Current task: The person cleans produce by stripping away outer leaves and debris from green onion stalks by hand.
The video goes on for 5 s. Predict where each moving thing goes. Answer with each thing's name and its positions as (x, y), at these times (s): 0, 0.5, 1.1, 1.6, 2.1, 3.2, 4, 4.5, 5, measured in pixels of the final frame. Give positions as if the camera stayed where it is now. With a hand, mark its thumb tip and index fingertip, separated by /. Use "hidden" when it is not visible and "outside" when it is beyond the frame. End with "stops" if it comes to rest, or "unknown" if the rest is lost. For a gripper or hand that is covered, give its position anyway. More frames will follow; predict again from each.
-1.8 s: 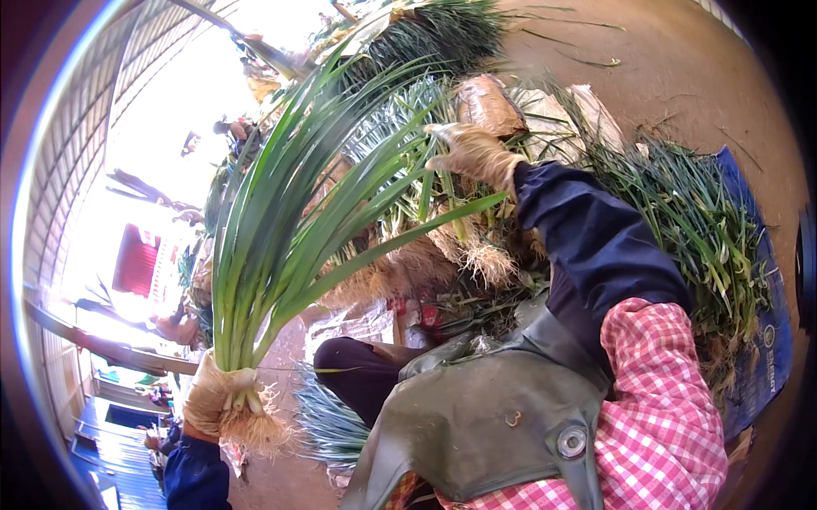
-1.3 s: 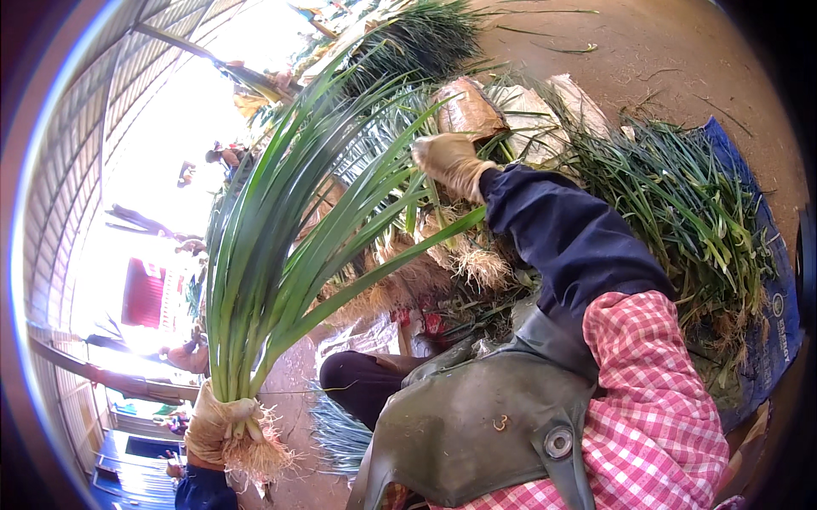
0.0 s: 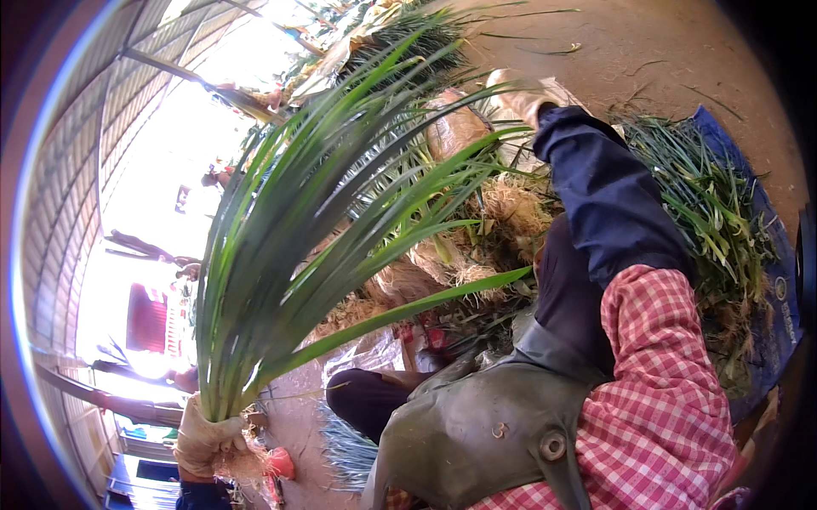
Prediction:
bunch of green onions: (274, 255) (249, 240) (246, 241) (252, 232) (261, 221) (171, 231) (177, 254) (189, 283) (222, 315)
left hand: (242, 421)/(241, 411) (221, 399)/(220, 380) (217, 397)/(214, 377) (221, 374)/(223, 363) (231, 368)/(232, 352) (85, 323)/(80, 322) (100, 342)/(94, 337) (119, 360)/(116, 349) (139, 361)/(137, 355)
right hand: (488, 86)/(497, 90) (495, 96)/(482, 93) (491, 94)/(495, 97) (477, 117)/(471, 119) (414, 157)/(409, 149) (567, 143)/(582, 155) (399, 202)/(382, 153) (400, 166)/(411, 163) (247, 269)/(234, 273)

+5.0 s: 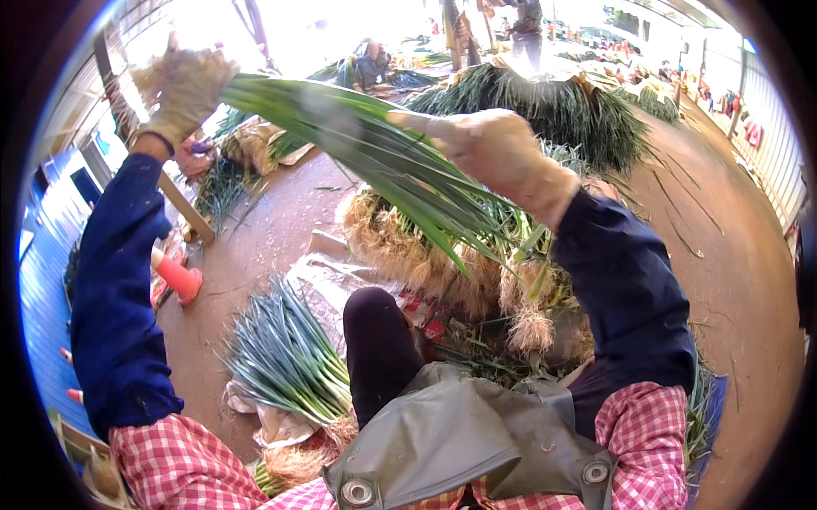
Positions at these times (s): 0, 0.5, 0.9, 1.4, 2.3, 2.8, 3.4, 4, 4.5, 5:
bunch of green onions: (345, 134) (306, 286) (298, 351) hidden hidden hidden hidden hidden hidden hidden
loose green onion leaf: hidden hidden hidden (547, 234) (603, 234) (589, 238) (580, 241) (595, 211) (628, 202) hidden
left hand: (221, 74)/(224, 68) (134, 220)/(129, 212) (321, 377)/(326, 378) (315, 407)/(321, 409) (300, 414)/(302, 416) (329, 427)/(329, 432) (322, 433)/(320, 435) (357, 453)/(357, 452) (382, 242)/(390, 229) (543, 300)/(547, 294)
right hand: (446, 139)/(424, 126) (642, 255)/(644, 262) (642, 282)/(641, 290) (539, 236)/(551, 251) (595, 252)/(589, 254) (589, 258)/(586, 263) (577, 253)/(572, 263) (582, 235)/(578, 243) (631, 228)/(621, 232) (660, 327)/(662, 338)

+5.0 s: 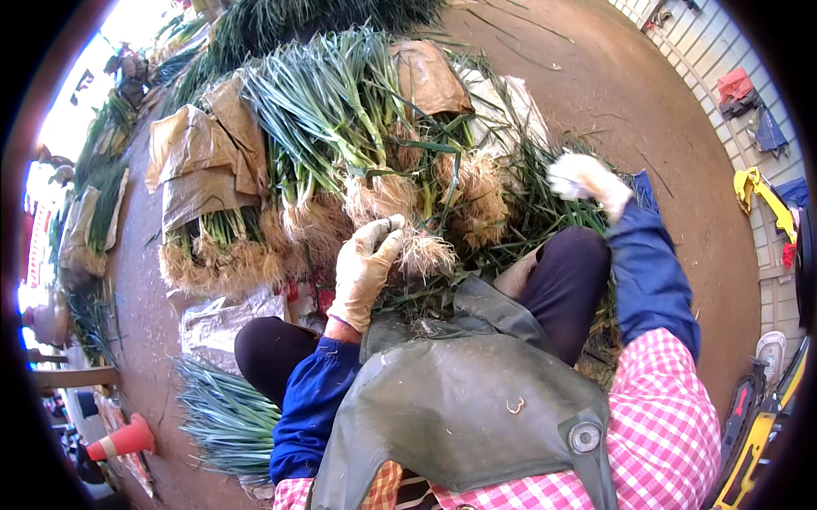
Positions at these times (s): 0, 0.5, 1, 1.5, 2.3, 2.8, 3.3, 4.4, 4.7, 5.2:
green onion with long leaves: hidden (406, 184) (621, 134) outside (378, 123) (351, 141) (288, 163) (313, 177) (321, 190) (323, 193)
thin green onion: hidden hidden hidden hidden hidden hidden (389, 110) (416, 128) stops
left hand: (400, 237)/(398, 223) (366, 225)/(371, 215) (381, 216)/(387, 206) (381, 217)/(384, 210) (359, 198)/(365, 188) (378, 190)/(378, 187) (302, 208)/(315, 203) (307, 227)/(330, 230) (311, 242)/(348, 233) (320, 251)/(339, 247)
right hand: (551, 170)/(559, 180) (426, 206)/(430, 216) (705, 147)/(705, 146) outside (384, 163)/(397, 154) (360, 177)/(359, 184) (398, 141)/(409, 138) (354, 162)/(345, 177) (312, 221)/(308, 241) (334, 271)/(338, 269)

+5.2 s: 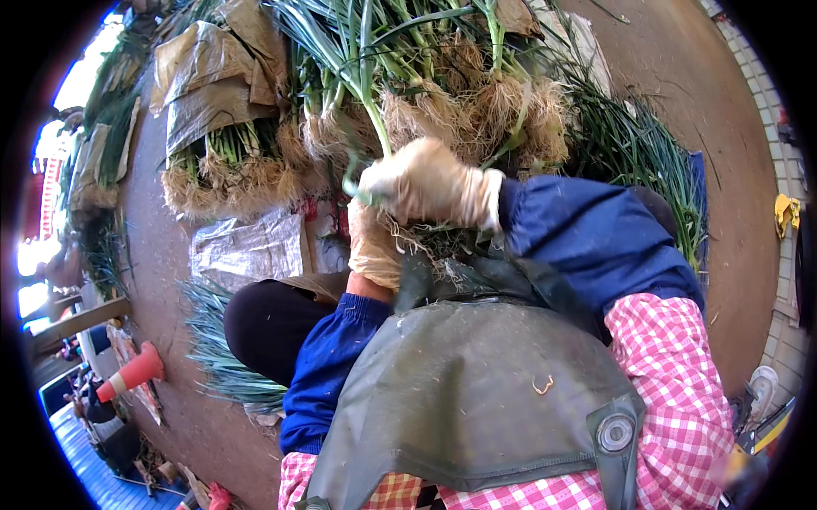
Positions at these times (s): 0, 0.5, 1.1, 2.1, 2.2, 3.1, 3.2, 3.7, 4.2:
handful of stripped leaves: (447, 240) (464, 232) (496, 212) (630, 188) hidden hidden hidden hidden hidden
left hand: (355, 164)/(379, 161) (335, 168)/(351, 163) (358, 166)/(373, 157) (383, 137)/(409, 132) (396, 138)/(422, 135) (411, 162)/(433, 157) (424, 151)/(447, 147) (388, 150)/(424, 147) (435, 174)/(452, 174)
right hand: (370, 194)/(376, 191) (464, 200)/(471, 198) (459, 257)/(427, 235) (678, 229)/(672, 204) (692, 248)/(691, 233) (477, 262)/(467, 219) (487, 254)/(474, 234) (537, 212)/(514, 205) (498, 122)/(494, 111)

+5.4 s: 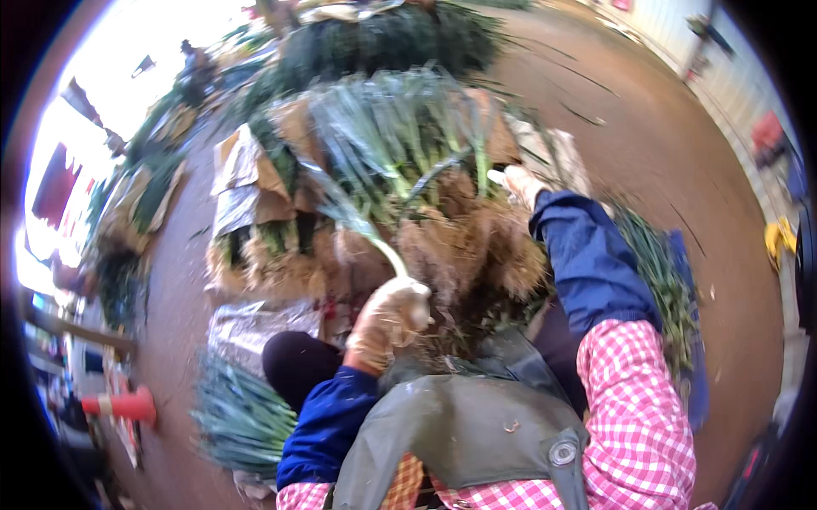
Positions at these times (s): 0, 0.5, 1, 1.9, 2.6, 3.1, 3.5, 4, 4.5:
green onion with long leaves: (368, 232) (361, 222) (386, 241) (382, 240) (378, 244) (390, 260) (388, 249) (364, 247) (377, 242)
thin green onion: (481, 156) (443, 181) (423, 208) (430, 214) (434, 224) (431, 229) (417, 218) (399, 220) (419, 224)
left hand: (413, 282)/(418, 287) (427, 264)/(430, 252) (446, 280)/(449, 278) (434, 265)/(440, 269) (429, 279)/(440, 280) (447, 289)/(456, 290) (448, 282)/(453, 287) (418, 261)/(430, 262) (391, 269)/(417, 272)
right hand: (492, 178)/(503, 186) (431, 208)/(430, 215) (421, 239)/(440, 245) (422, 253)/(424, 258) (600, 226)/(601, 225) (425, 238)/(430, 243) (437, 229)/(443, 240) (427, 274)/(432, 279) (645, 257)/(654, 248)

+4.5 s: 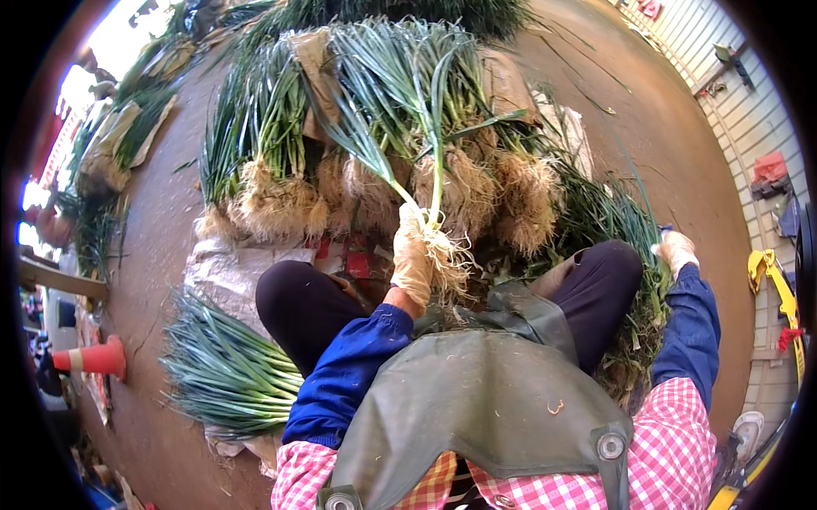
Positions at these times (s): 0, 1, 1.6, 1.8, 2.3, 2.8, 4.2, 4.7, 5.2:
green onion with long leaves: (387, 176) (383, 164) (351, 173) (348, 166) (371, 175) (367, 175) (351, 186) stops
thin green onion: (438, 159) (391, 163) (379, 161) (384, 160) (401, 170) (400, 168) (388, 179) (384, 175) (394, 165)
leafy green onion: hidden (421, 125) (444, 89) (457, 90) (436, 145) (458, 154) (421, 157) (405, 157) (418, 156)
small green onion: hidden hidden (477, 19) (506, 29) (469, 108) (539, 111) (500, 109) stops
left hand: (399, 205)/(425, 211) (441, 217)/(443, 220) (436, 216)/(441, 207) (434, 214)/(442, 200) (449, 200)/(454, 193) (445, 205)/(453, 205) (422, 204)/(433, 209) (416, 202)/(430, 206) (449, 218)/(448, 209)
right hand: (641, 230)/(649, 225) (416, 98)/(425, 97) (494, 62)/(483, 71) (503, 60)/(489, 70) (461, 157)/(445, 172) (527, 120)/(516, 124) (450, 146)/(442, 153) (504, 178)/(500, 182) (428, 203)/(427, 209)

